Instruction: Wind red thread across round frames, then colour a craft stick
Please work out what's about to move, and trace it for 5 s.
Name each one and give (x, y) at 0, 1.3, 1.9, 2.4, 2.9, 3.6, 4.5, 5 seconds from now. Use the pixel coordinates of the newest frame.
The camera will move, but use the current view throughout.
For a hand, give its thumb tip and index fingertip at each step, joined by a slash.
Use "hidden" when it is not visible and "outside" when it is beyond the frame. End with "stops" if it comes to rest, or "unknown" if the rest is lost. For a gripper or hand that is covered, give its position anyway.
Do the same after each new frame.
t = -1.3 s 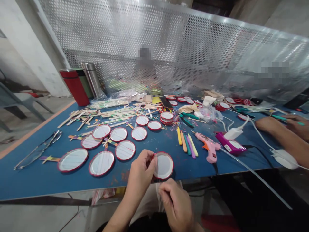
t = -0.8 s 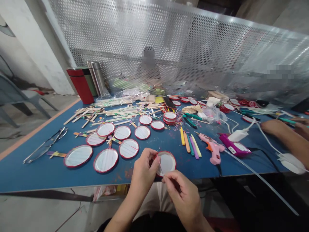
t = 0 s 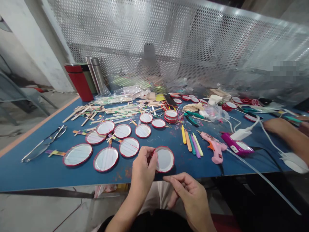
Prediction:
red-rimmed round frame: (164, 159) (162, 165) (168, 168) (171, 169) (171, 168) (167, 175) (177, 149) (179, 152)
left hand: (156, 153)/(156, 153) (155, 155)/(154, 155) (163, 161)/(162, 162) (166, 165)/(165, 164) (165, 163)/(161, 165) (157, 165)/(167, 159) (158, 157)/(161, 158) (169, 169)/(166, 176)
right hand: (170, 175)/(167, 180) (169, 158)/(163, 159) (176, 159)/(169, 158) (176, 159)/(170, 161) (178, 158)/(171, 160) (173, 166)/(167, 167) (182, 147)/(178, 146) (184, 149)/(182, 147)

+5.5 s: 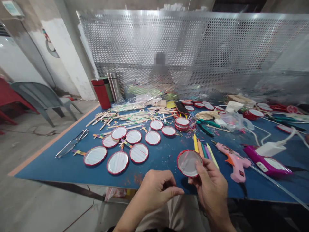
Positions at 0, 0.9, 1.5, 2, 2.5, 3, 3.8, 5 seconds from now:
red-rimmed round frame: (190, 163) (188, 165) (183, 166) (183, 167) (175, 173) (174, 173) (180, 161) (185, 153)
left hand: (184, 190)/(175, 192) (181, 188)/(174, 191) (167, 161)/(166, 158) (171, 170)/(173, 167) (167, 168)/(169, 167) (167, 168)/(174, 164) (160, 166)/(162, 165) (185, 169)/(180, 179)
right hand: (195, 161)/(194, 159) (195, 163)/(192, 161) (190, 163)/(186, 163) (189, 164)/(186, 164) (181, 169)/(178, 170) (181, 171)/(176, 169) (189, 160)/(190, 154) (189, 160)/(187, 160)

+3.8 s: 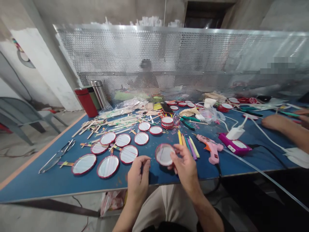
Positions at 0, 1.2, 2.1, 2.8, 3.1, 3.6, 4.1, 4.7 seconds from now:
red-rimmed round frame: (165, 155) (170, 147) (162, 158) (162, 160) (161, 161) (161, 164) (161, 166) (160, 167)
left hand: (147, 161)/(149, 161) (169, 160)/(166, 170) (160, 150)/(158, 151) (158, 153)/(159, 150) (157, 153)/(159, 152) (157, 155)/(158, 148) (159, 156)/(161, 153) (159, 158)/(158, 157)
right hand: (171, 152)/(173, 148) (174, 153)/(172, 154) (176, 150)/(173, 149) unknown

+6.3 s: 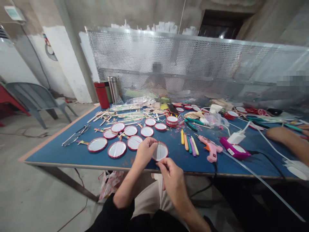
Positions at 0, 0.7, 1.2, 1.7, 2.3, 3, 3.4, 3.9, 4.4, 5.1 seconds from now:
red-rimmed round frame: (160, 151) (159, 149) (158, 149) (157, 148) (156, 148) (159, 153) (163, 148) (167, 146) (162, 151) (161, 151)
left hand: (155, 143)/(157, 144) (155, 143)/(156, 143) (152, 141)/(153, 142) (152, 140)/(153, 141) (152, 140)/(152, 141) (157, 144)/(157, 145) (161, 151)/(160, 140) (157, 144)/(158, 141) stops
right hand: (160, 162)/(158, 167) (153, 156)/(151, 157) (156, 162)/(155, 160) (156, 167)/(155, 165) (154, 168)/(157, 164) (166, 150)/(165, 146) (169, 145)/(168, 147) (173, 144)/(172, 145) (169, 148)/(166, 146) (169, 149)/(165, 146)

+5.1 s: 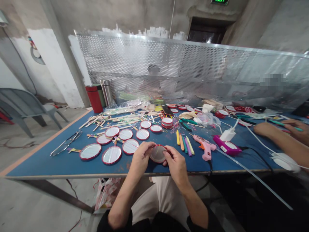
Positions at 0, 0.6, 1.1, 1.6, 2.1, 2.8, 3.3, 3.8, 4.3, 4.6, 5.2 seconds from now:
left hand: (151, 148)/(157, 147) (152, 148)/(155, 146) (151, 148)/(156, 148) (151, 148)/(157, 148) (165, 166)/(157, 139) (163, 167)/(159, 143) (161, 164)/(159, 143) stops
right hand: (165, 151)/(161, 148) (164, 151)/(161, 149) (164, 151)/(161, 149) (164, 152)/(160, 152) (166, 150)/(165, 148) (164, 151)/(164, 149) (163, 150)/(163, 150) (164, 149)/(163, 151) (150, 134)/(149, 129) (142, 142)/(140, 131) (141, 140)/(138, 127)

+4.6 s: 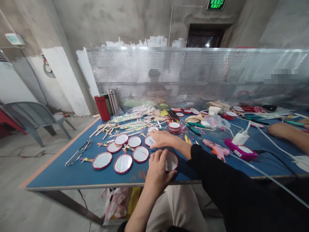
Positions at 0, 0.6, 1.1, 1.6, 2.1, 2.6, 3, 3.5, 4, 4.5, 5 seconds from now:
medium red-rimmed white disc: (150, 140) (150, 140) (138, 137) (135, 141) stops
small red-rimmed white disc: (153, 129) (153, 129) (152, 129) (152, 130) (152, 130) (153, 129) (140, 129) (135, 132) stops
small red-rimmed white disc: (164, 134) (164, 134) (164, 134) (164, 134) (164, 134) (164, 134) (164, 134) (164, 134) (162, 133) (161, 130) (159, 126)
right hand: (152, 148)/(149, 138) (151, 147)/(146, 134) (138, 145)/(132, 126) (137, 143)/(130, 128) (151, 127)/(152, 124) (150, 130)/(151, 126) (138, 134)/(136, 124) (147, 125)/(147, 122) (164, 140)/(160, 132) (154, 128)/(154, 124) (135, 152)/(137, 139)

